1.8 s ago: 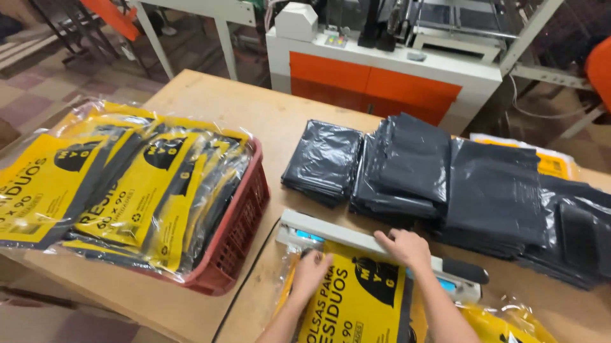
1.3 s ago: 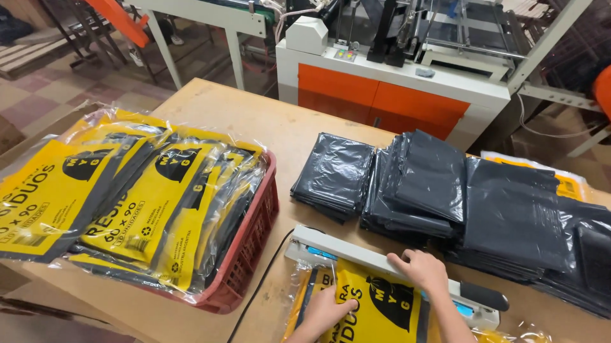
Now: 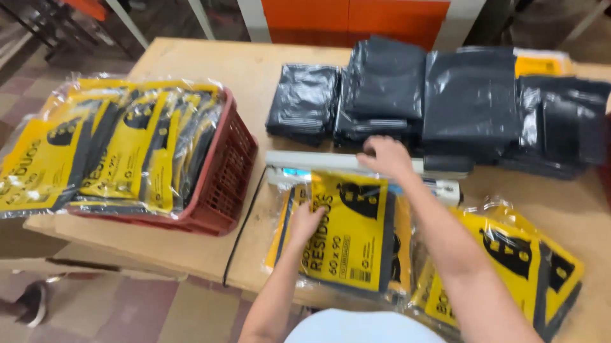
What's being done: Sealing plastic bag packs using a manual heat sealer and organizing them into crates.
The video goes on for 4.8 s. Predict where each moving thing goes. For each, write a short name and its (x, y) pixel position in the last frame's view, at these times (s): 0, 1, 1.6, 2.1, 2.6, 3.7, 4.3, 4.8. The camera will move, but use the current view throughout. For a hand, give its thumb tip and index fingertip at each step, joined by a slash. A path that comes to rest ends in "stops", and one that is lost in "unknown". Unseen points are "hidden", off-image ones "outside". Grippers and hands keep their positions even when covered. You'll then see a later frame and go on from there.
white heat sealer lever: (368, 163) (370, 156) (370, 156) (370, 156) (370, 156) (370, 156) (353, 173) (360, 177)
yellow 60x90 bag pack: (347, 231) hidden hidden hidden (508, 268) stops
yellow 60x90 bag pack: (46, 162) (46, 162) (46, 158) (59, 156) (312, 217) (346, 234) stops
left hand: (330, 210)/(317, 206) (284, 225)/(277, 219) (76, 173)/(71, 173) (100, 155)/(108, 157) (331, 241)/(328, 242) (305, 181)/(306, 182) (302, 180)/(306, 194) (321, 201)/(319, 206)

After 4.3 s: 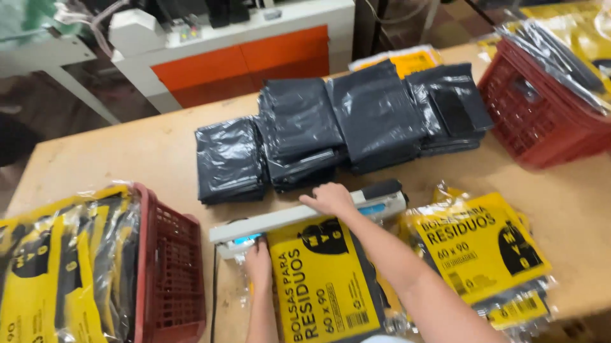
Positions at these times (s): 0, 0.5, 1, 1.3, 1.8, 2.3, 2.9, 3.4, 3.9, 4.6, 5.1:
white heat sealer lever: (307, 212) (314, 212) (317, 212) (316, 212) (316, 211) (314, 193) (315, 199) stops
yellow 60x90 bag pack: (323, 281) (327, 281) (324, 279) (323, 278) (325, 280) (325, 277) (417, 251) hidden hidden (487, 254) (487, 254)
yellow 60x90 bag pack: outside outside outside outside outside outside outside outside outside (276, 262) (331, 299)
left hand: (260, 239)/(269, 251) (287, 254)/(287, 258) (293, 263)/(290, 268) (295, 265)/(287, 264) (297, 265)/(281, 262) (291, 278)/(288, 264) (278, 292)/(276, 287) outside outside (239, 318)/(220, 312) (274, 277)/(280, 277)
right hand: (300, 196)/(321, 206) (298, 203)/(320, 205) (298, 203)/(323, 207) (298, 202)/(322, 206) (301, 204)/(321, 207) (307, 211)/(301, 205) (416, 232)/(410, 225) unknown

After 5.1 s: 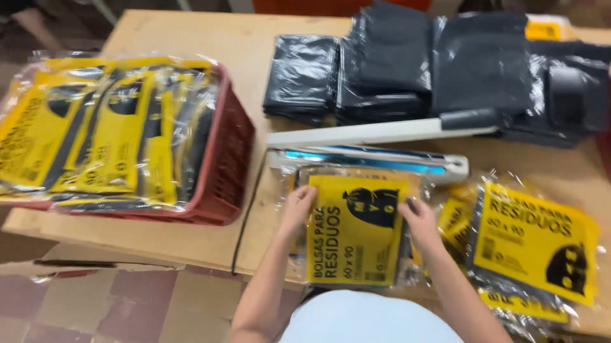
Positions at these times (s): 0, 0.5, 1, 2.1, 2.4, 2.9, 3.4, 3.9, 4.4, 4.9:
white heat sealer lever: (384, 131) (384, 131) (381, 133) (367, 152) (367, 152) (366, 152) (378, 139) (379, 134) stops
yellow 60x90 bag pack: (355, 231) (357, 216) (355, 214) (357, 214) (356, 212) (356, 213) (357, 213) (359, 225) (411, 216) (537, 230)
left hand: (315, 190)/(319, 192) (311, 163)/(314, 167) (311, 160)/(313, 164) (332, 198)/(325, 200) (328, 198)/(324, 202) (332, 196)/(318, 194) (325, 206)/(311, 199) (324, 217)/(327, 215) (384, 199)/(366, 176) (485, 218)/(467, 209)
right hand: (398, 206)/(403, 199) (408, 164)/(412, 161) (384, 132)/(392, 139) (364, 138)/(384, 146) (364, 140)/(384, 146) (363, 140)/(384, 147) (378, 123)/(384, 120) (386, 181)/(392, 193) (482, 234)/(478, 244) outside

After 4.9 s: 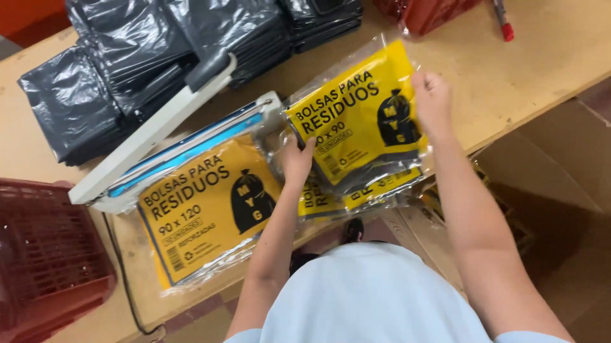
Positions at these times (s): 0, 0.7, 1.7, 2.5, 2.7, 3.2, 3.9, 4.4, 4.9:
yellow 60x90 bag pack: hidden (381, 147) (410, 133) (446, 114) (453, 105) hidden hidden hidden hidden
yellow 60x90 bag pack: (374, 136) (379, 143) (408, 130) (445, 111) (451, 102) hidden hidden hidden hidden
yellow 60x90 bag pack: (361, 119) (378, 138) (407, 124) (444, 106) (450, 97) (456, 103) stops
yellow 60x90 bag pack: hidden hidden (349, 149) (366, 148) (367, 147) (354, 128) (362, 146) (362, 139) (411, 156)
left hand: (316, 137)/(305, 136) (347, 153)/(334, 158) (397, 121)/(380, 115) (370, 154)/(362, 156) (343, 182)/(327, 193) (316, 148)/(314, 156) (324, 141)/(322, 142) (343, 142)/(336, 145) (502, 114)/(472, 114)
right hand: (415, 73)/(418, 91) (416, 118)/(419, 120) (448, 121)/(459, 121) (487, 101)/(493, 94) (495, 87)/(503, 78) (390, 155)/(405, 145) (405, 171)/(410, 169) (385, 168)/(390, 166) (418, 138)/(399, 139)

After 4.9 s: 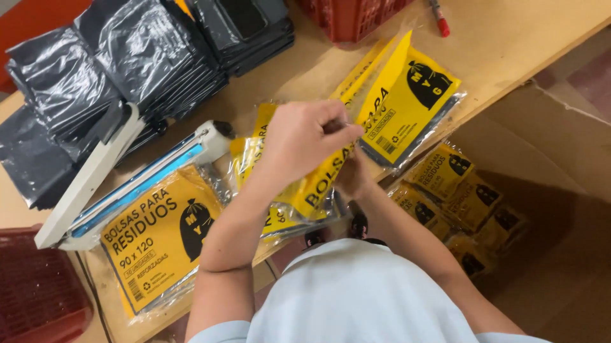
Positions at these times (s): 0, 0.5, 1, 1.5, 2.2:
yellow 60x90 bag pack: (320, 171) (395, 86) (385, 86) (378, 89) (378, 89)
yellow 60x90 bag pack: (282, 167) (282, 167) (295, 155) (297, 156) (292, 177)
left hand: (363, 134)/(339, 136) (343, 67)/(335, 83) (260, 155)/(246, 158) (255, 185)/(254, 190) (238, 141)/(244, 150)
right hand: (347, 147)/(335, 148) (429, 95)/(438, 96) (421, 111)/(438, 105) (315, 166)/(337, 153) (320, 189)/(324, 190)

